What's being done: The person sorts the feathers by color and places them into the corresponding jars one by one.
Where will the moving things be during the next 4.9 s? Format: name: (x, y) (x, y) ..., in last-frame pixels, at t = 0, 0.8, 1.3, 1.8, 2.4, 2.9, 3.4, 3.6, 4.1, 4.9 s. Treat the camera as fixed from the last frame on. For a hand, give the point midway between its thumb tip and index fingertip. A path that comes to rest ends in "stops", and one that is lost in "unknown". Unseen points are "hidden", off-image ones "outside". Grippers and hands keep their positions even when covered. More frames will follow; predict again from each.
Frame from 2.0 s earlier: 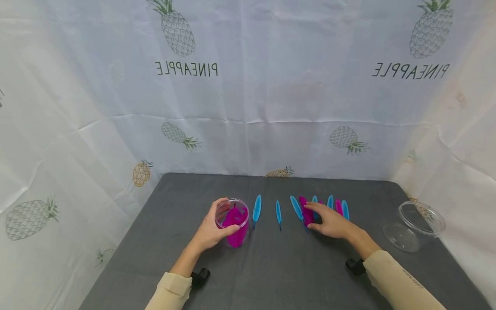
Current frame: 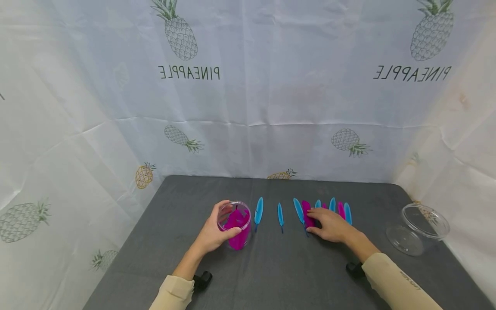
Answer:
wide magenta feather: (308, 216) (307, 208) (311, 206) (303, 197) (288, 192) (275, 190) (261, 194) (256, 196) (247, 205) (240, 217)
right hand: (309, 224) (309, 216) (315, 205) (316, 194) (304, 188) (292, 186) (276, 188) (271, 191) (259, 198) (244, 210)

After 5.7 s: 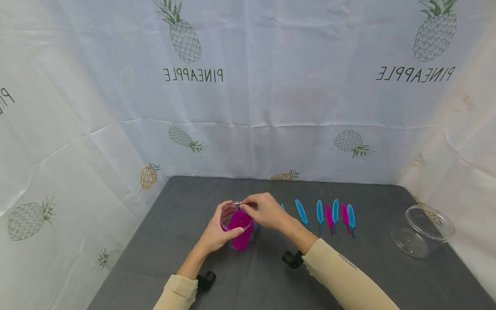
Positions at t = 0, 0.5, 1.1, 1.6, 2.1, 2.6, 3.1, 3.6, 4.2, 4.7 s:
right hand: (240, 209) (247, 208) (261, 214) (275, 221) (289, 224) (309, 223) (324, 220) (330, 224) (333, 229) (329, 231)

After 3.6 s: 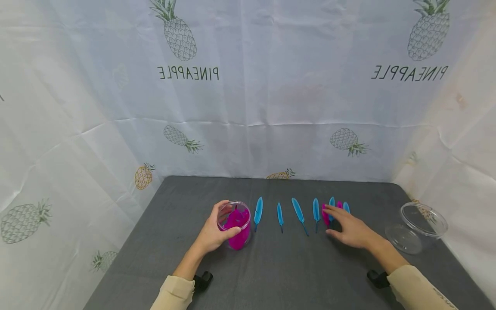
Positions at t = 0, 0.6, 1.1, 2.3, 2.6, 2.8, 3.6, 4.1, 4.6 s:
magenta feather: (325, 216) (325, 216) (325, 217) (323, 214) (321, 213) (318, 211) (300, 202) (284, 200) (269, 199)
right hand: (327, 222) (329, 228) (326, 229) (324, 216) (326, 209) (323, 205) (304, 194) (290, 189) (275, 186)

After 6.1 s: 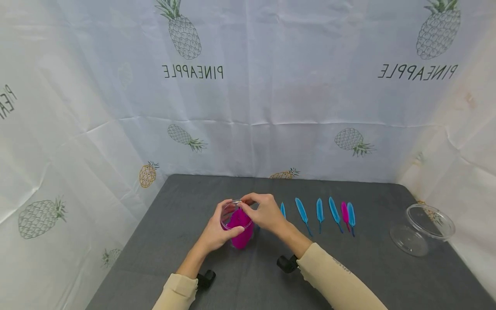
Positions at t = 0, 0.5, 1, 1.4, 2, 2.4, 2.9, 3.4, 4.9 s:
right hand: (239, 207) (240, 208) (252, 211) (264, 219) (287, 222) (303, 223) (324, 221) (340, 216) (342, 225)

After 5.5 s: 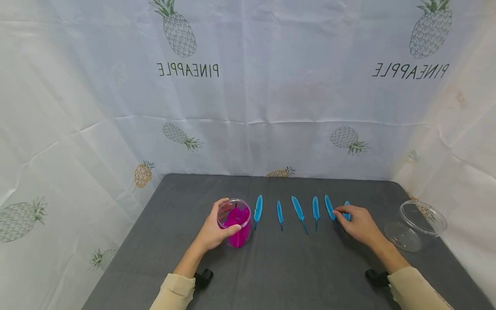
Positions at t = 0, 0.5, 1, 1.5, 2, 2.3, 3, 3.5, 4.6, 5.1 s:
magenta feather: (339, 215) (333, 214) (323, 209) (310, 202) (296, 191) (286, 188) (260, 191) (246, 211) hidden hidden
right hand: (337, 216) (335, 206) (325, 198) (313, 189) (299, 179) (289, 176) (260, 184) (246, 202) (250, 215) (265, 223)

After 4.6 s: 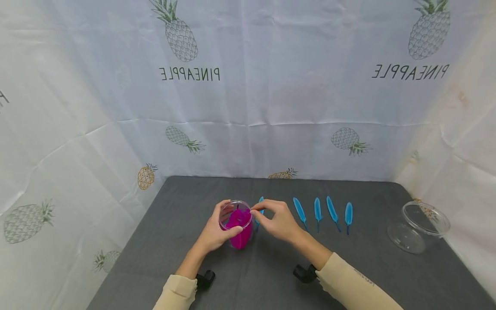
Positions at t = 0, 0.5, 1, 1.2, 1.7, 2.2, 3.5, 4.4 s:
clear plastic jar with magenta feathers: (237, 225) (237, 225) (235, 221) (234, 217) (229, 212) (223, 208) (213, 200) (211, 195)
left hand: (235, 216) (235, 217) (232, 213) (231, 210) (224, 203) (218, 199) (206, 190) (205, 185)
right hand: (251, 216) (266, 224) (289, 229) (302, 228) (334, 222) (374, 216) (442, 217) (438, 218)

